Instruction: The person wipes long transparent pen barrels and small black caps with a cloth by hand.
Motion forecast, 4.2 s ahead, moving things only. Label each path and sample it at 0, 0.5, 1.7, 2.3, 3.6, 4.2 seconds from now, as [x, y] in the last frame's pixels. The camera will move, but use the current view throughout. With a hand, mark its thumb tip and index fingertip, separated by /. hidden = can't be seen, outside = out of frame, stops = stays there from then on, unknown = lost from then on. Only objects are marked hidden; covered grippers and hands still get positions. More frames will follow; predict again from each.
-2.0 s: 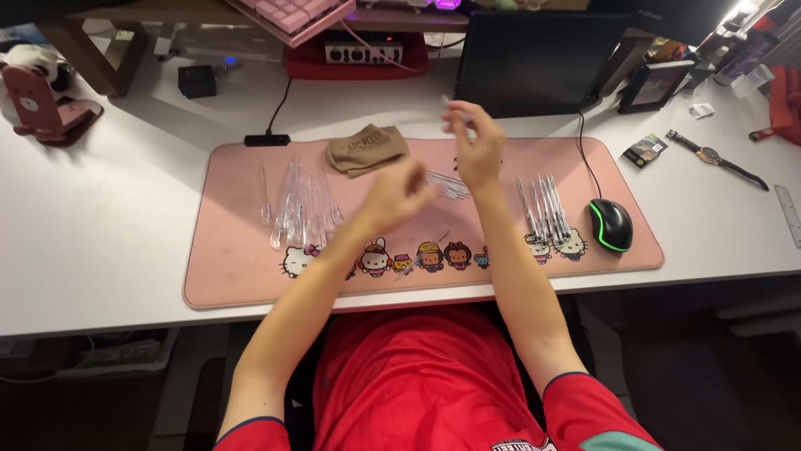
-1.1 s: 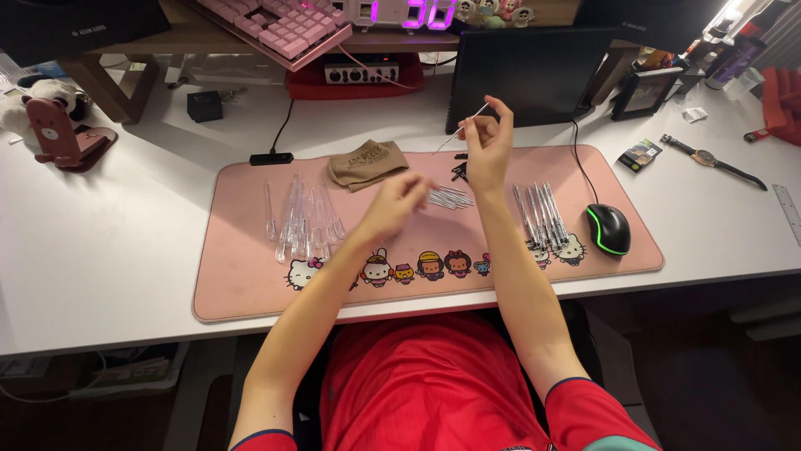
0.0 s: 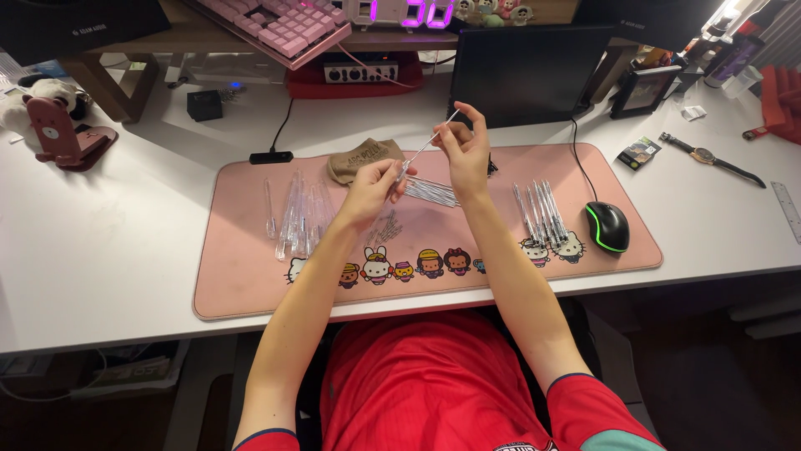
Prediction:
thin white pen refill: [431, 139] [420, 147] [390, 178] [394, 183] hidden hidden
transparent pen barrel: [397, 183] [395, 186] [383, 196] [391, 199] [430, 258] [426, 259]
left hand: [401, 161]/[416, 170] [401, 163]/[415, 174] [391, 156]/[402, 165] [397, 160]/[409, 168] [453, 235]/[458, 221] [450, 233]/[452, 221]
right hand: [444, 127]/[458, 103] [428, 134]/[436, 114] [401, 153]/[395, 150] [398, 156]/[395, 151] [490, 153]/[493, 156] [483, 126]/[488, 129]

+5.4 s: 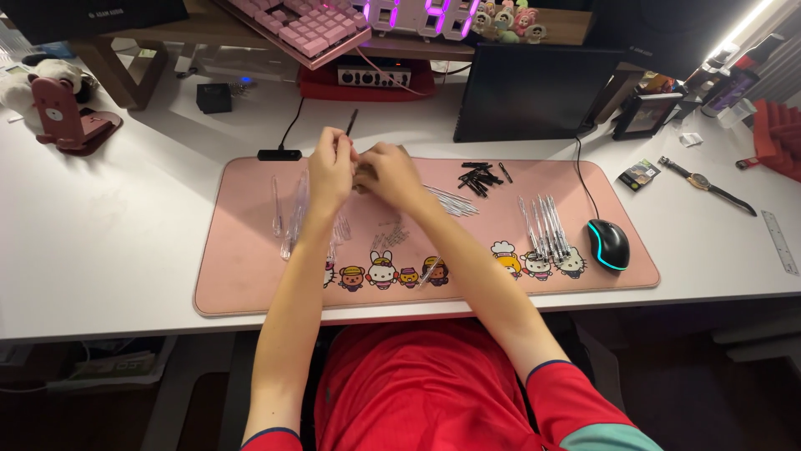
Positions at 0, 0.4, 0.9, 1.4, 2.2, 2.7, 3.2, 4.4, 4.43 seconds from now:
small black pen cap: [352, 121] [365, 117] hidden hidden hidden [383, 144] [385, 148] hidden hidden
brown cleaning cloth: [362, 175] [388, 135] [392, 135] [399, 142] stops
left hand: [344, 136]/[352, 147] [363, 134]/[365, 140] [384, 150]/[385, 150] [388, 154]/[390, 152] [386, 153]/[387, 152] [378, 141]/[377, 139] [382, 142]/[381, 139] [389, 148]/[388, 145] [388, 147]/[387, 145]
right hand: [356, 181]/[357, 165] [399, 139]/[396, 133] [387, 149]/[387, 135] [393, 145]/[391, 143] [399, 145]/[400, 147] [387, 151]/[390, 151] [391, 154]/[388, 149] [398, 152]/[393, 150] [397, 152]/[393, 150]

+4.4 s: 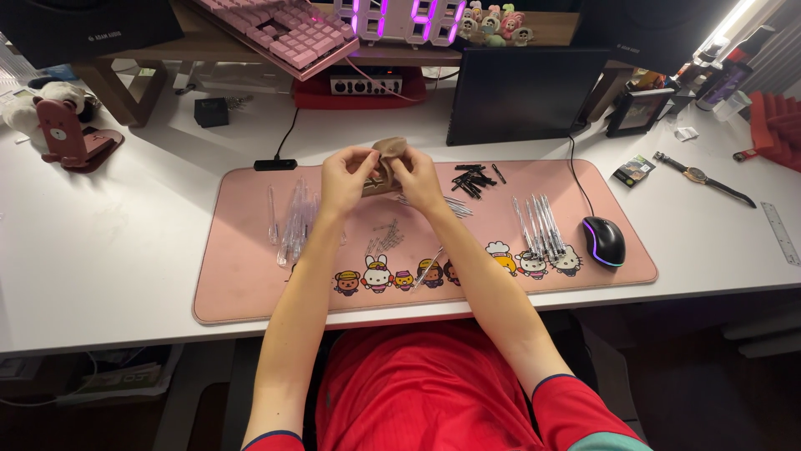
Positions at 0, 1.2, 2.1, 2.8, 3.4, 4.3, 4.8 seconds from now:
left hand: [378, 153]/[378, 151] [371, 148]/[370, 146] [375, 151]/[373, 148] [389, 163]/[387, 161] [384, 157]/[388, 175] [383, 157]/[382, 167] [382, 161]/[379, 161]

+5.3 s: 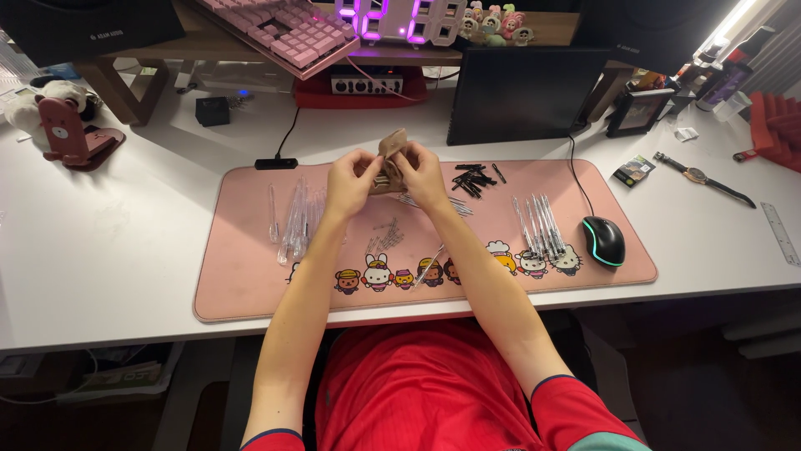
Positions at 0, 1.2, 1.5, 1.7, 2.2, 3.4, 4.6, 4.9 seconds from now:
left hand: [383, 159]/[381, 162] [382, 155]/[380, 160] [382, 157]/[379, 158] [379, 156]/[377, 155] [384, 160]/[382, 157] [387, 164]/[381, 155] [371, 148]/[372, 143] [377, 152]/[377, 148]

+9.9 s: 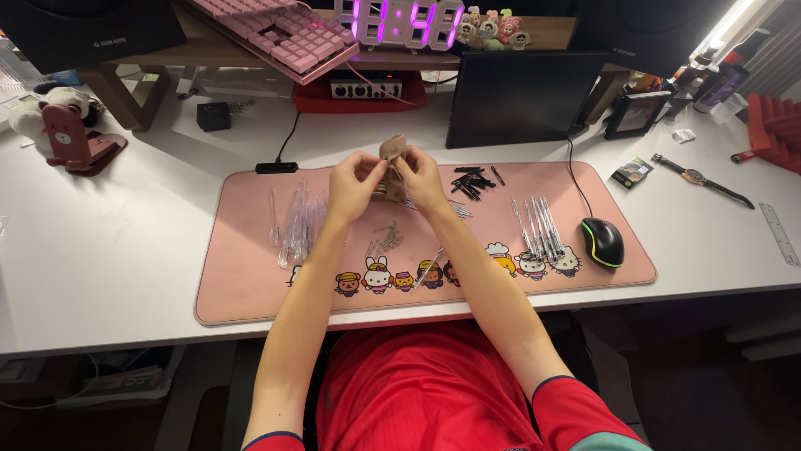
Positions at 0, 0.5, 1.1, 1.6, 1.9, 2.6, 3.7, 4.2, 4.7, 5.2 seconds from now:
small black pen cap: [388, 162] [384, 156] [381, 159] [378, 157] [379, 156] [381, 160] hidden [377, 152] [377, 154] [356, 147]
left hand: [386, 162]/[383, 162] [378, 159]/[378, 160] [378, 158]/[377, 161] [371, 154]/[373, 158] [370, 153]/[373, 161] [376, 156]/[376, 166] [385, 161]/[380, 163] [372, 152]/[372, 157] [380, 156]/[377, 149] [366, 150]/[372, 149]

